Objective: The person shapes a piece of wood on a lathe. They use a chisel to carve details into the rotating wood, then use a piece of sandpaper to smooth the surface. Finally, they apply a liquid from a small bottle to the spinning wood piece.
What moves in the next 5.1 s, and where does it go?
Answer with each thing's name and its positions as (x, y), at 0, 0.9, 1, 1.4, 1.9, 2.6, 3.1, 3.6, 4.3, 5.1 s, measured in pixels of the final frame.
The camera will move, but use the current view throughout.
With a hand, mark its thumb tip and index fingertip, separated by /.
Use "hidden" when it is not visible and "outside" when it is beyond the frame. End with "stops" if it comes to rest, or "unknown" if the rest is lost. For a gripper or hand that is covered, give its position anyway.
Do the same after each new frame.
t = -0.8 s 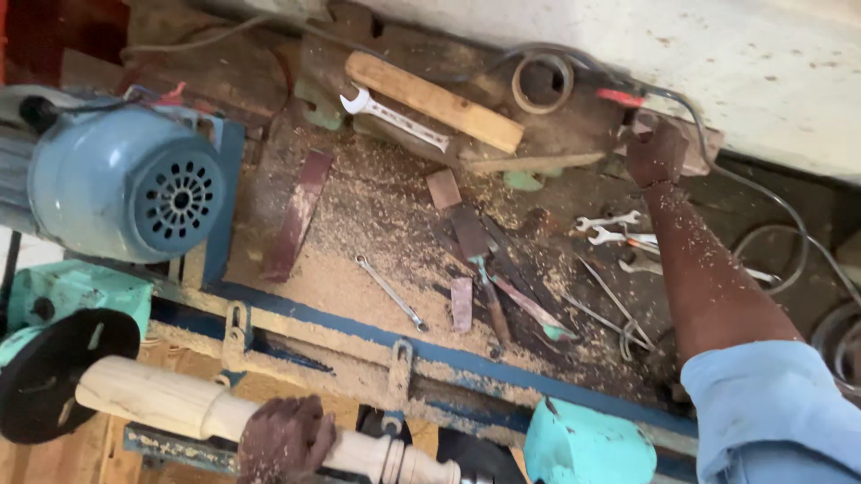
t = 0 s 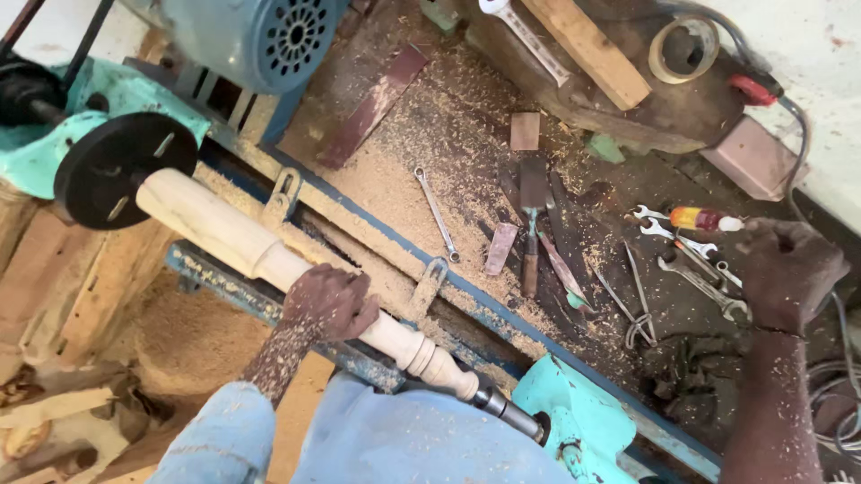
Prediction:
small glue bottle with red and yellow label: (700, 219) (382, 332) (378, 335) (309, 340) (284, 356) (325, 466) (325, 455) (328, 449) (409, 378) (400, 352)
pale turned wooden spindle: (304, 281) (270, 311) (268, 313) (222, 330) (222, 330) (255, 352) (235, 370) (232, 365) (267, 347) (245, 325)
left hand: (375, 298)/(356, 293) (343, 312)/(340, 305) (343, 300)/(346, 301) (314, 373)/(340, 324) (285, 387)/(309, 349) (272, 376)/(273, 323) (288, 390)/(307, 360) (286, 382)/(295, 375) (329, 372)/(330, 360) (309, 331)/(296, 333)
right hand: (768, 234)/(758, 233) (414, 343)/(420, 339) (411, 346)/(416, 339) (341, 342)/(342, 337) (255, 368)/(273, 343) (339, 464)/(342, 406) (331, 453)/(339, 418) (334, 447)/(343, 417) (414, 375)/(410, 348) (400, 345)/(393, 325)

